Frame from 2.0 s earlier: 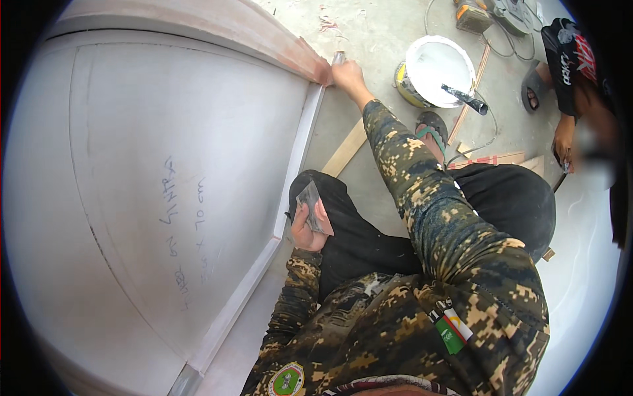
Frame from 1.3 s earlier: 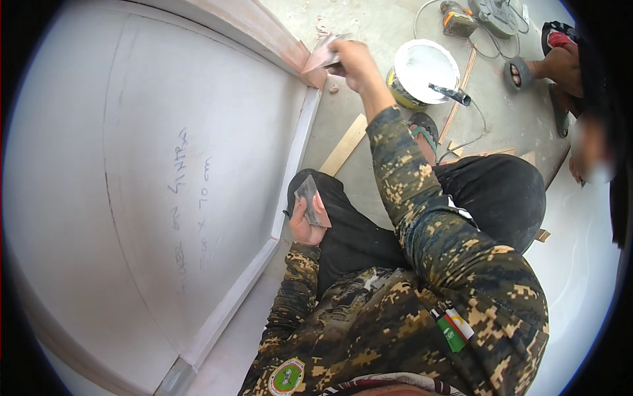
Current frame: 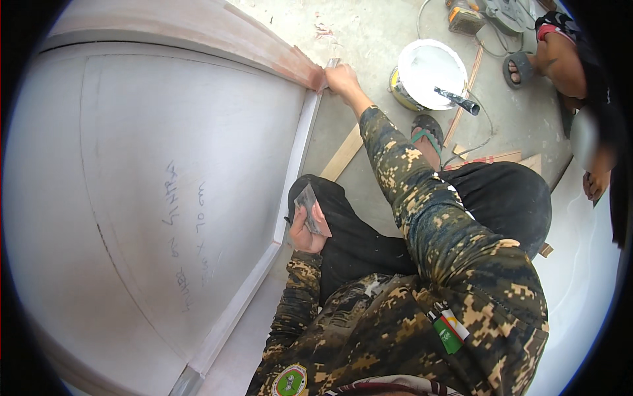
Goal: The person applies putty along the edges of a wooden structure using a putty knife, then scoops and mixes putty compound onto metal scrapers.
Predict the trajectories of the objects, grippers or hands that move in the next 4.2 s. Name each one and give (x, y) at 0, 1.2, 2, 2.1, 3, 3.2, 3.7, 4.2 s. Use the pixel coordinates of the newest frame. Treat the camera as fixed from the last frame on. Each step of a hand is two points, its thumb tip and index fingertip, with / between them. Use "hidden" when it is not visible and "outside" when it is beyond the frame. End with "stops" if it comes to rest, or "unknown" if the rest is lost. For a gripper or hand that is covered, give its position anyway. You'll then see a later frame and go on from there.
metal scraper blade: (313, 210) (255, 380) outside outside (311, 304) (311, 302) (305, 292) (311, 297)
metal scraper blade: (330, 68) outside outside outside hidden hidden (53, 267) (46, 274)
left hand: (297, 204)/(306, 197) (243, 391)/(227, 366) outside outside (297, 310)/(296, 291) (297, 307)/(295, 289) (291, 297)/(289, 281) (299, 300)/(297, 285)
right hand: (326, 73)/(329, 77) outside outside outside unknown

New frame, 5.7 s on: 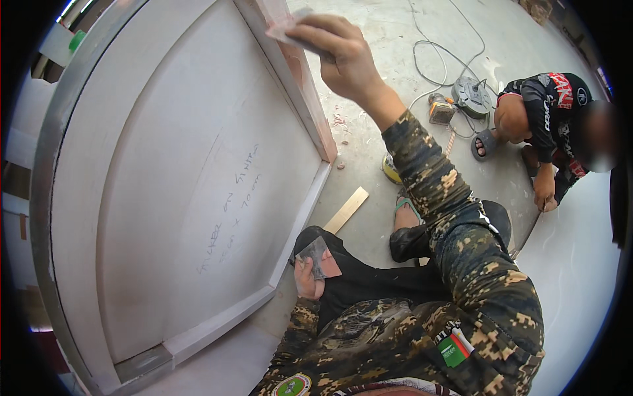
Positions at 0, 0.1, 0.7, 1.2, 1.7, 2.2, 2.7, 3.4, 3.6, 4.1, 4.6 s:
metal scraper blade: (319, 258) (318, 258) (322, 253) (318, 254) (317, 251) (321, 250) (319, 249) (323, 249) (323, 251) (321, 253) (320, 245)
metal scraper blade: (293, 30) (304, 62) (319, 87) (280, 30) (317, 110) (321, 125) (295, 43) (329, 55) (312, 56) (305, 23) (327, 103)
left hand: (309, 258)/(309, 248) (308, 258)/(308, 248) (312, 251)/(313, 242) (307, 253)/(309, 244) (308, 250)/(309, 240) (310, 248)/(312, 239) (310, 249)/(311, 239) (312, 247)/(314, 238) (314, 250)/(315, 240) (311, 251)/(314, 244) (311, 244)/(314, 234)
right hand: (316, 44)/(296, 34) (321, 76)/(303, 68) (327, 109)/(312, 100) (299, 42)/(288, 25) (329, 121)/(316, 113) (329, 143)/(317, 134) (312, 45)/(302, 34) (333, 71)/(323, 47) (317, 73)/(310, 51) (326, 30)/(313, 18) (336, 113)/(327, 108)

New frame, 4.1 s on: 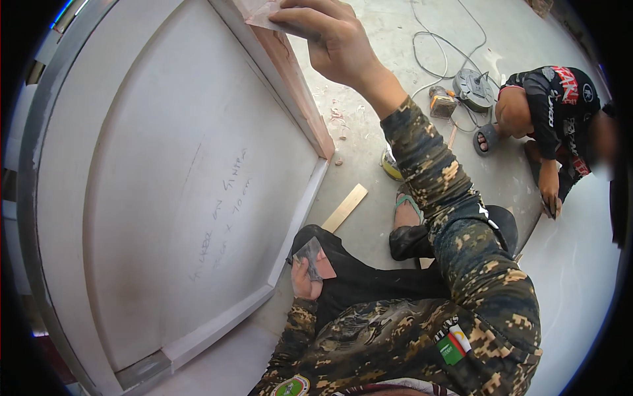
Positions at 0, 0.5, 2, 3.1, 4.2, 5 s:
metal scraper blade: (315, 259) (314, 251) (315, 243) stops
metal scraper blade: (277, 18) (315, 103) (317, 104) (326, 118) (332, 124) (303, 87)
left hand: (305, 257)/(307, 250) (304, 250)/(308, 239) (307, 240)/(308, 233) (306, 234)/(308, 226) stops
right hand: (304, 24)/(285, 11) (326, 113)/(315, 108) (319, 124)/(314, 110) (330, 133)/(324, 124) (338, 138)/(330, 129) (316, 94)/(310, 83)

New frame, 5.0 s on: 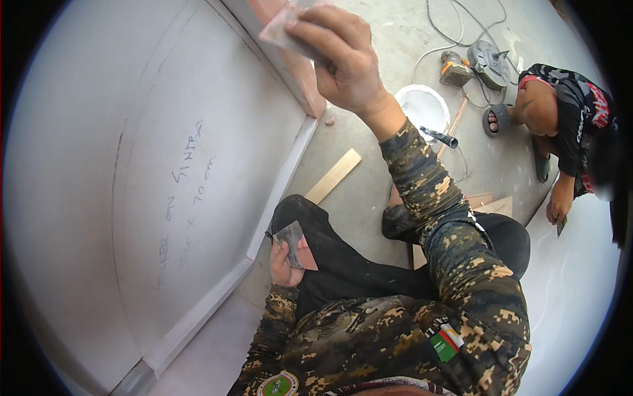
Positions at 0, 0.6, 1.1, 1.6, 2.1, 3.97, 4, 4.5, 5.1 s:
metal scraper blade: (295, 246) (294, 240) (294, 252) (294, 252) (296, 255) (258, 240) (255, 245) (206, 366) (236, 328)
metal scraper blade: (291, 30) (320, 94) (321, 102) (301, 38) (331, 53) (265, 271) (262, 321) (280, 236) (219, 60)
left hand: (283, 240)/(287, 229) (283, 237)/(287, 224) (281, 249)/(287, 232) (279, 247)/(285, 232) (286, 253)/(291, 242) (236, 256)/(247, 232) (226, 256)/(236, 229) (184, 370)/(175, 343) (216, 331)/(228, 312)
right hand: (314, 42)/(305, 22) (333, 108)/(318, 97) (331, 122)/(318, 112) (320, 67)/(300, 47) (322, 82)/(327, 58) (357, 274)/(254, 278) (355, 314)/(240, 343) (341, 245)/(251, 262) (265, 100)/(212, 74)

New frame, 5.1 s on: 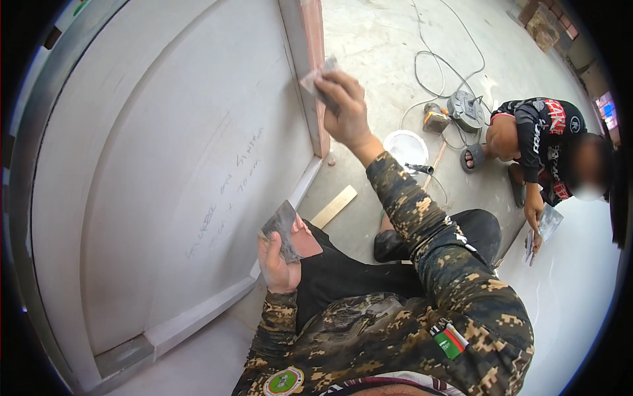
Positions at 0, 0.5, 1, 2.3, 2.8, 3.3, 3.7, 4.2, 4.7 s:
metal scraper blade: (291, 233) (295, 222) (299, 240) (296, 246) (344, 264) (374, 244) (407, 147) (349, 117) (372, 124)
metal scraper blade: (319, 80) (345, 144) (334, 24) (335, 247) (442, 308) (418, 238) (439, 136) (441, 132) (416, 141)
left hand: (276, 231)/(286, 221) (280, 220)/(288, 207) (285, 240)/(291, 222) (289, 261)/(281, 241) (318, 279)/(323, 241) (376, 259)/(343, 228) (411, 150)/(380, 128) (341, 125)/(304, 114) (369, 132)/(337, 124)
right hand: (331, 102)/(320, 83) (345, 153)/(336, 136) (348, 41)/(333, 12) (368, 278)/(335, 268) (433, 324)/(447, 306) (418, 272)/(421, 249) (445, 173)/(443, 143) (446, 165)/(445, 135) (413, 185)/(412, 159)

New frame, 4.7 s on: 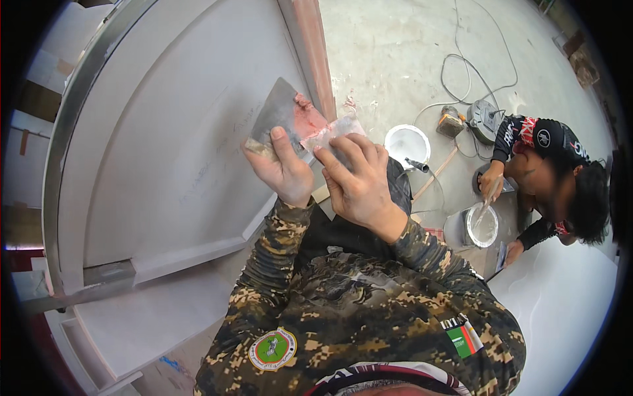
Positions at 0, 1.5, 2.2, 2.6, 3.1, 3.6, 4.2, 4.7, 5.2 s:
metal scraper blade: (285, 121) (208, 200) (240, 207) (265, 198) (268, 201) (267, 202) (269, 201) (261, 204) (245, 212)
metal scraper blade: (334, 137) (255, 209) (236, 202) (271, 203) (299, 203) (312, 183) (292, 194) (282, 197) (270, 209)
left hand: (276, 128)/(259, 120) (199, 209)/(197, 202) (234, 208)/(235, 193) (260, 195)/(266, 184) (263, 200)/(263, 185) (258, 202)/(256, 187) (266, 203)/(255, 191) (262, 206)/(251, 197) (247, 213)/(238, 204)
right hand: (329, 175)/(321, 152) (259, 238)/(240, 225) (258, 228)/(234, 213) (288, 193)/(279, 189) (302, 192)/(300, 192) (320, 180)/(320, 178) (292, 201)/(289, 195) (281, 205)/(279, 197) (268, 219)/(266, 216)

